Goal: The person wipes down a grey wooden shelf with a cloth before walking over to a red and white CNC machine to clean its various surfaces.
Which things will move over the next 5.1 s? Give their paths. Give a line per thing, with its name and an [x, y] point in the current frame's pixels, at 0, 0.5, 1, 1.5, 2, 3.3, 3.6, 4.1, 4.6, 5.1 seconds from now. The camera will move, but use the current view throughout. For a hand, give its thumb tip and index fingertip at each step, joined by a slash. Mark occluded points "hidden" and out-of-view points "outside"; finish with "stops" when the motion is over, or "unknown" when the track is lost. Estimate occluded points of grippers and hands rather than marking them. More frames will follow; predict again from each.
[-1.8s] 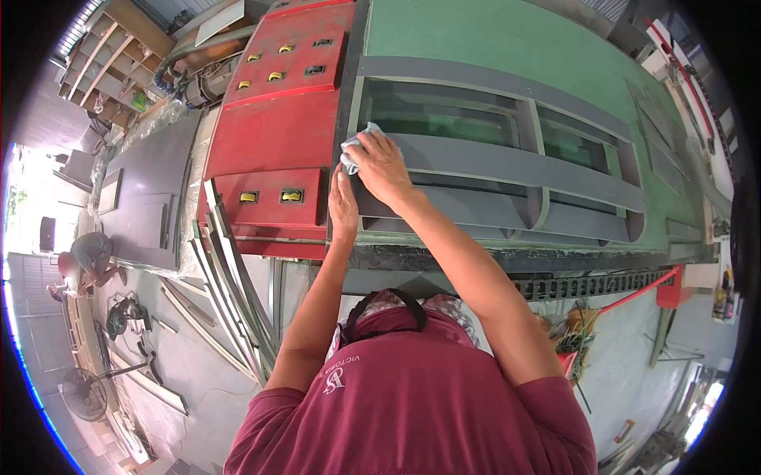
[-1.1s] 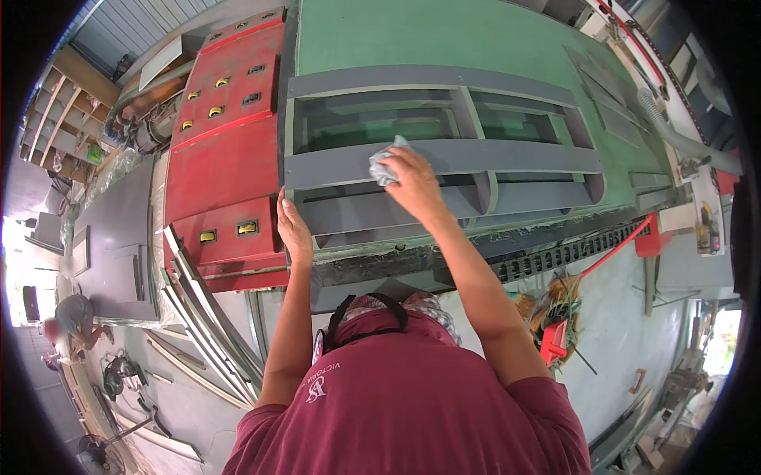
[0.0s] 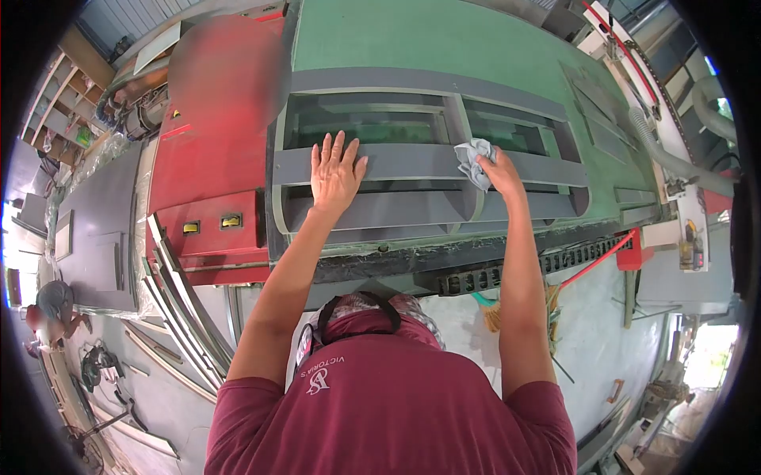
light blue-grey cloth: [474, 162] [468, 150] [398, 150] [408, 102] [415, 69] [573, 120] [564, 126] [550, 165] [590, 190] [580, 210]
left hand: [365, 160]/[355, 139] [360, 159]/[352, 140] [357, 158]/[349, 138] [358, 157]/[346, 134] [367, 153]/[364, 132] [375, 130]/[353, 124] stops
right hand: [473, 161]/[482, 149] [471, 162]/[474, 142] [403, 163]/[400, 138] [285, 74]/[274, 62] [422, 71]/[414, 64] [578, 119]/[577, 111] [569, 134]/[570, 117] [551, 179]/[553, 164] [591, 183]/[594, 178] [576, 217]/[586, 205]

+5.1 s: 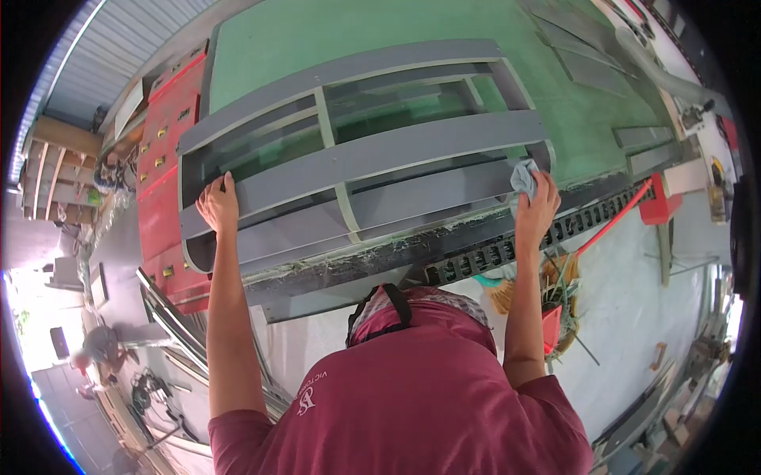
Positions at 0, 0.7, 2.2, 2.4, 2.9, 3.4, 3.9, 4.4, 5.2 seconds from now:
light blue-grey cloth: [523, 180] [445, 215] [455, 177] [366, 202] [362, 198] [371, 239] [386, 207] [377, 236] [326, 207]
left hand: [229, 175]/[222, 178] [228, 175]/[223, 179] [228, 176]/[223, 182] [227, 177]/[223, 183] [226, 177]/[224, 187] [226, 177]/[223, 185] [227, 177]/[224, 185] [241, 203]/[226, 190] [322, 223]/[320, 203]
right hand: [519, 192]/[532, 172] [452, 209]/[450, 185] [450, 200]/[458, 173] [372, 231]/[366, 207] [366, 220]/[361, 203] [382, 255]/[370, 242] [395, 232]/[385, 203] [388, 239]/[384, 222] [378, 197]/[380, 183]

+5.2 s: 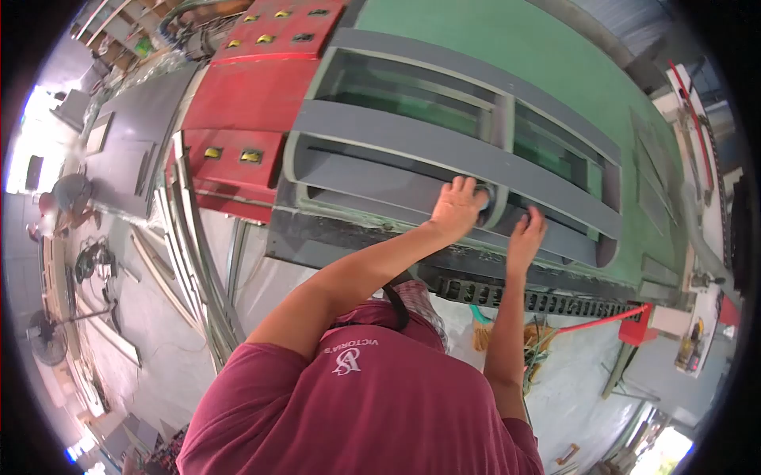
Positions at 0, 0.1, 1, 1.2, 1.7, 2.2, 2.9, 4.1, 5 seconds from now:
light blue-grey cloth: [482, 197] [479, 199] [320, 174] [310, 107] [452, 211] [340, 20] [549, 97] [539, 123] [616, 146]
left hand: [470, 208]/[478, 190] [460, 207]/[471, 194] [303, 176]/[309, 161] [301, 119]/[299, 100] [450, 210]/[459, 192] [339, 21]/[336, 10] [542, 98]/[542, 86] [516, 126]/[508, 122] [503, 143]/[488, 146]
right hand: [525, 216]/[532, 207] [524, 207]/[535, 200] [520, 200]/[536, 195] [520, 201]/[535, 195] [521, 200]/[535, 197] [524, 200]/[539, 196] [527, 200]/[542, 196] [543, 139]/[557, 120] [617, 155]/[619, 144]

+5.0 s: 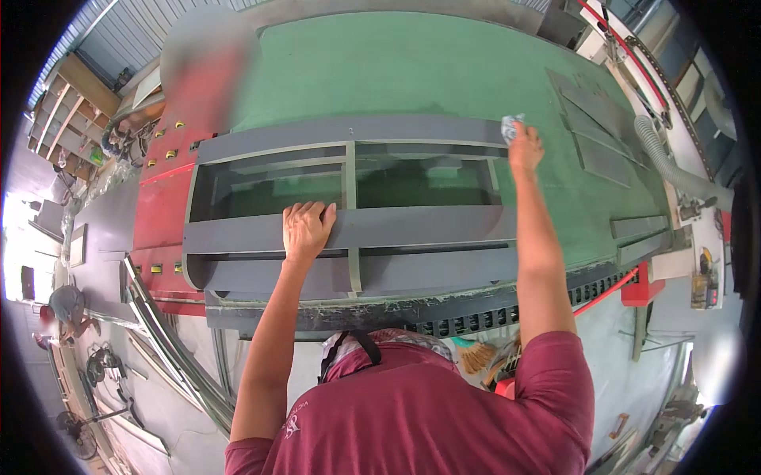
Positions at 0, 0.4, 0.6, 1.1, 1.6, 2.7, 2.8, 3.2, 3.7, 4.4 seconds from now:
light blue-grey cloth: [511, 128] [542, 170] [545, 188] [551, 274] [561, 231] [511, 266] [478, 270] [399, 271] [320, 238] [175, 250]
left hand: [331, 207]/[321, 215] [333, 208]/[323, 215] [334, 207]/[323, 215] [333, 209]/[321, 217] [331, 209]/[320, 216] [330, 209]/[321, 213] [329, 210]/[320, 214] [327, 211]/[320, 215] [309, 220]/[297, 197] [180, 279]/[174, 267]
right hand: [517, 138]/[515, 124] [543, 175]/[542, 164] [547, 193]/[545, 180] [554, 280]/[553, 261] [564, 246]/[573, 225] [510, 279]/[522, 263] [479, 285]/[489, 266] [415, 292]/[414, 262] [327, 246]/[326, 225] [184, 253]/[178, 239]

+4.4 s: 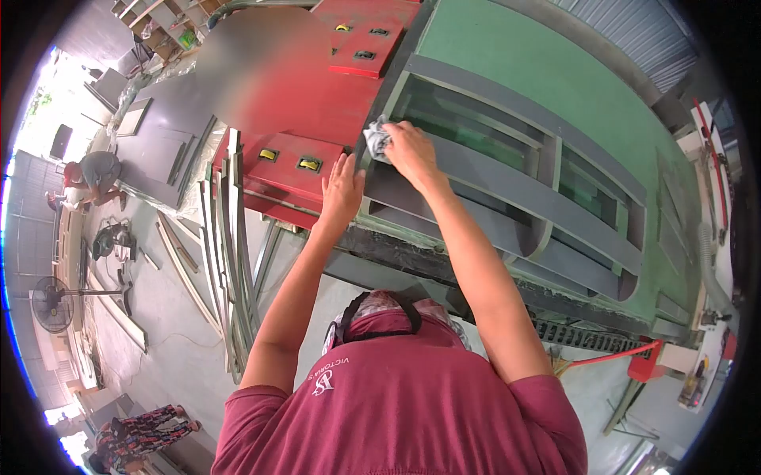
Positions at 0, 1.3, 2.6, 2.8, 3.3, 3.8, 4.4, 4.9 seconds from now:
light blue-grey cloth: [377, 139] [514, 232] [551, 239] [545, 254] [550, 257] [599, 297] [537, 300] [443, 394]
left hand: [361, 173]/[349, 156] [384, 153]/[368, 142] [385, 153]/[370, 142] [382, 153]/[368, 144] [384, 153]/[368, 142] [379, 154]/[365, 141] [458, 223]/[465, 201] [453, 228]/[466, 207]
right hand: [391, 147]/[387, 129] [522, 244]/[525, 230] [550, 245]/[555, 238] [553, 260]/[556, 249] [544, 268]/[557, 253] [595, 304]/[608, 301] [530, 310]/[546, 305] [441, 395]/[445, 399]

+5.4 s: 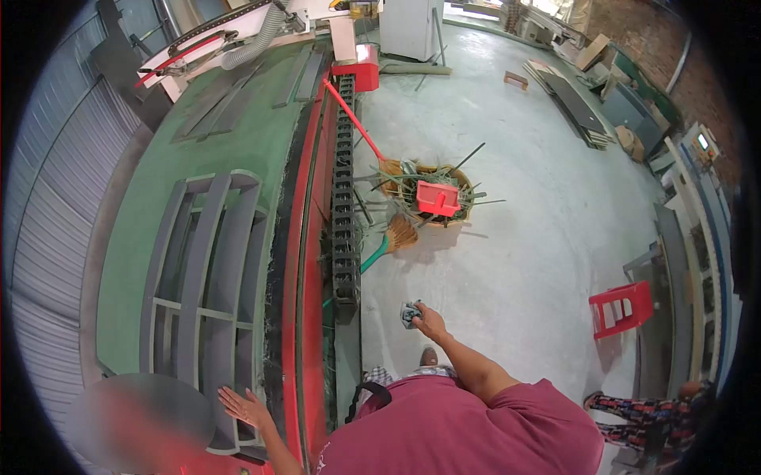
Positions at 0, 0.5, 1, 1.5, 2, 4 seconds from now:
light blue-grey cloth: [409, 315] [495, 324] [531, 308] [563, 262] [580, 253] [563, 116]
left hand: [243, 391]/[223, 387] [387, 409]/[379, 409] [372, 301]/[373, 302] [455, 260]/[450, 266] [482, 221]/[479, 227] [528, 130]/[527, 135]
right hand: [413, 320]/[415, 306] [497, 327]/[500, 317] [533, 311]/[536, 303] [566, 264]/[567, 262] [582, 253]/[584, 255] [565, 115]/[563, 115]

